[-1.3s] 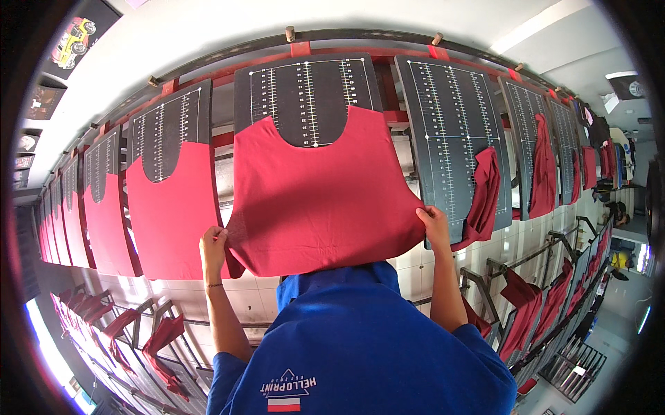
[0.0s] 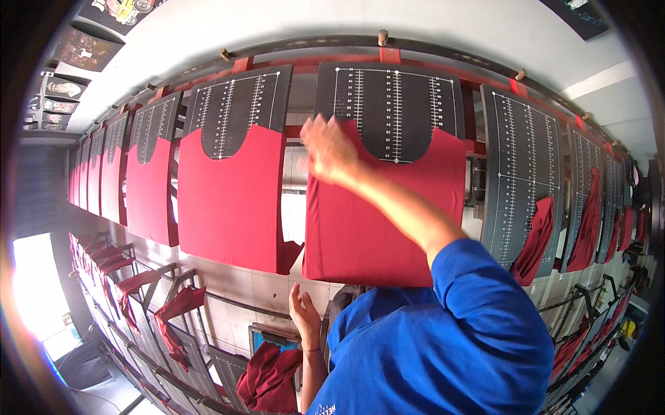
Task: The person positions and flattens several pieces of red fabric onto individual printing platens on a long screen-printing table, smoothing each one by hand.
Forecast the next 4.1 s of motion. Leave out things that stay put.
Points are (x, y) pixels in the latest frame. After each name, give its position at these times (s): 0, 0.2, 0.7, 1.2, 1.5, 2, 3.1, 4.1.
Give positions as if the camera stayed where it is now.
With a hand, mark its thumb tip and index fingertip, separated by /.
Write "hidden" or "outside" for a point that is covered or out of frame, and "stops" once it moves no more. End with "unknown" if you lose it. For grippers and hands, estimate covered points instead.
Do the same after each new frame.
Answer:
red fabric shirt panel: (535, 239) (535, 239) (535, 239) (539, 253) (536, 247) (549, 247) (564, 226) (595, 257)
left hand: (305, 288)/(298, 278) (315, 281)/(297, 269) (400, 204)/(387, 174) (463, 282)/(475, 262) (510, 272)/(513, 267) (561, 167)/(555, 168) (552, 268)/(554, 265) (546, 265)/(553, 254)
right hand: (310, 163)/(313, 132) (328, 288)/(307, 262) (419, 248)/(423, 220) (516, 278)/(521, 275) (537, 267)/(536, 267) (579, 240)/(573, 238) (536, 250)/(536, 244) unknown

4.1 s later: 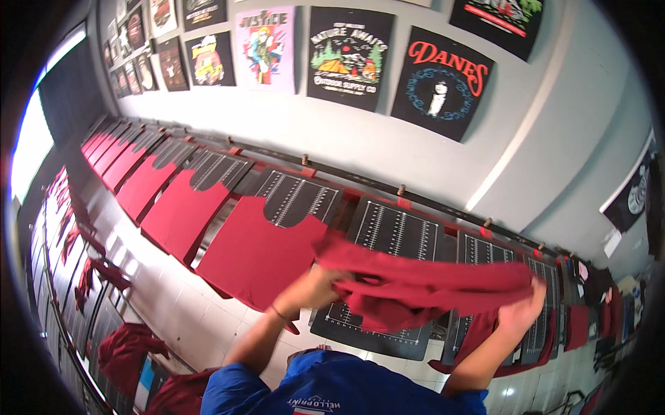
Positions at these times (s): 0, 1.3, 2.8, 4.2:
red fabric shirt panel: (416, 285) (431, 202) (367, 316) (378, 303)
left hand: (341, 284)/(350, 276) (332, 86)/(334, 81) (280, 350)/(284, 353) (360, 238)/(356, 237)
right hand: (532, 276)/(519, 264) (549, 186)/(547, 183) (412, 387)/(410, 389) (425, 261)/(427, 262)

